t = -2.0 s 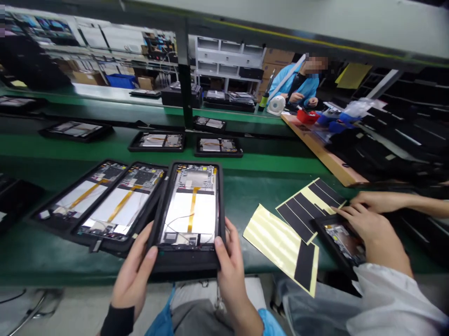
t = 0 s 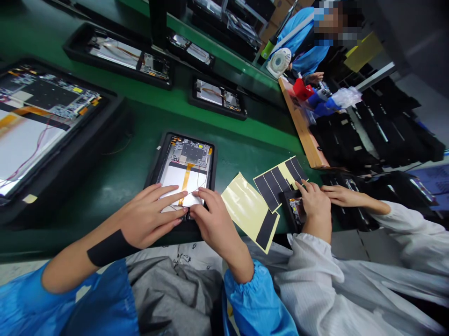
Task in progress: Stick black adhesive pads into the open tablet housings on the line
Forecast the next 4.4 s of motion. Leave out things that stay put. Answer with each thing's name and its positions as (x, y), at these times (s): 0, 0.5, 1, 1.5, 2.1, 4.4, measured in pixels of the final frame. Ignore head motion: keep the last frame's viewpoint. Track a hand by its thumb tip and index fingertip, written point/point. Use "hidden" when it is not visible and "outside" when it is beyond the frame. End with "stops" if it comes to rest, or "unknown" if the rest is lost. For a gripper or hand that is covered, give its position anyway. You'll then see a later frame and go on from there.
left hand: (174, 217)/(187, 212) (174, 217)/(188, 212) (176, 216)/(187, 212) (175, 216)/(188, 211) (184, 218)/(188, 208) (192, 222)/(198, 222)
right hand: (193, 211)/(186, 213) (192, 218)/(184, 212) (196, 212)/(192, 215) (193, 215)/(191, 210) (209, 216)/(206, 211) (163, 267)/(151, 278)

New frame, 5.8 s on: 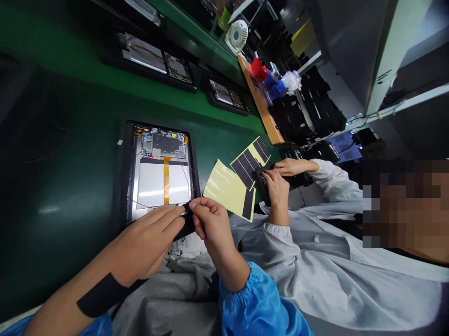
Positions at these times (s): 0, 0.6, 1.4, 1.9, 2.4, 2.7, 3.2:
left hand: (167, 227)/(183, 228) (168, 227)/(185, 225) (168, 230)/(183, 234) (172, 234)/(182, 236) (170, 232)/(184, 226) (176, 219)/(189, 206) (132, 209)/(122, 185)
right hand: (191, 202)/(191, 205) (187, 202)/(193, 205) (185, 208)/(180, 212) (185, 205)/(181, 210) (199, 211)/(192, 202) (190, 221)/(187, 205) (189, 202)/(196, 186)

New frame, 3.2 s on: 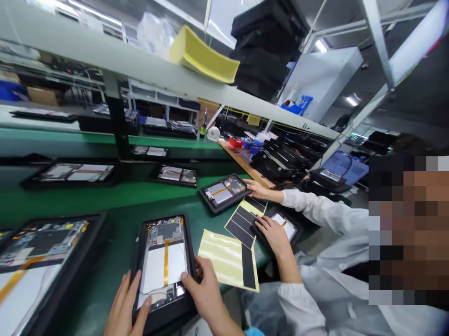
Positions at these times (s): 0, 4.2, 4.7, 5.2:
open tablet housing in black tray: (165, 266) (153, 243) stops
open tablet housing in black tray: (74, 174) (118, 164) outside outside
left hand: (139, 303)/(133, 275) (85, 162)/(76, 162) outside outside/(96, 335)
right hand: (185, 279)/(192, 260) (143, 157)/(158, 154) (63, 213)/(91, 188) (129, 191)/(132, 184)

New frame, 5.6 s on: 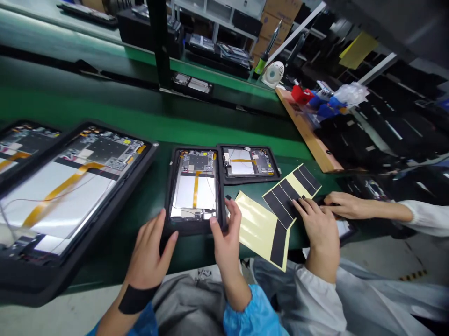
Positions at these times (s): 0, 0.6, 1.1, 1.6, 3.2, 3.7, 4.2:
small black adhesive strip: (228, 198) (235, 202) (222, 208) (217, 204) hidden hidden hidden
left hand: (171, 233)/(163, 207) (204, 220)/(214, 218) (215, 200)/(214, 203) (214, 185)/(212, 187) (207, 193)/(216, 202) (208, 191)/(214, 198) (207, 191)/(215, 198)
right hand: (218, 215)/(233, 200) (227, 220)/(238, 206) (222, 215)/(226, 210) (213, 220)/(218, 205) unknown

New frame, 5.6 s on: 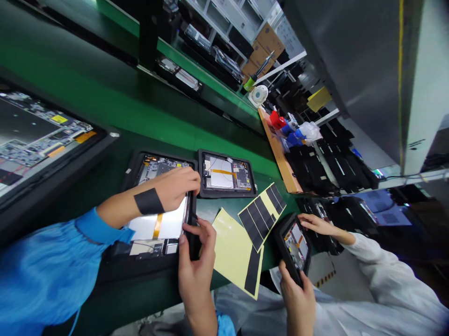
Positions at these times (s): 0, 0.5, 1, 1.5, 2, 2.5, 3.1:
right hand: (183, 237)/(197, 217) (315, 275)/(288, 262) (196, 220)/(195, 218) (188, 209)/(189, 206) (186, 210)/(187, 210) (187, 205)/(188, 203) (172, 227)/(180, 206)

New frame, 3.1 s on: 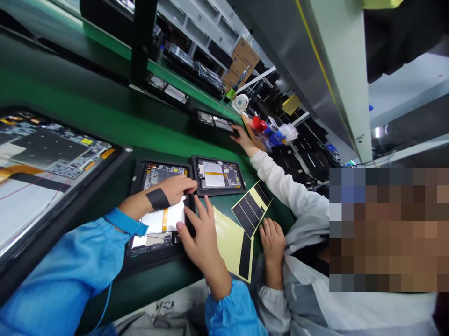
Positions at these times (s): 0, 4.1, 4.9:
open tablet housing in black tray: (32, 187) (169, 210) (166, 210)
left hand: (195, 194)/(190, 192) (114, 269)/(114, 260) (178, 266)/(190, 260)
right hand: (176, 221)/(181, 204) (233, 207)/(222, 200) (215, 239)/(211, 241)

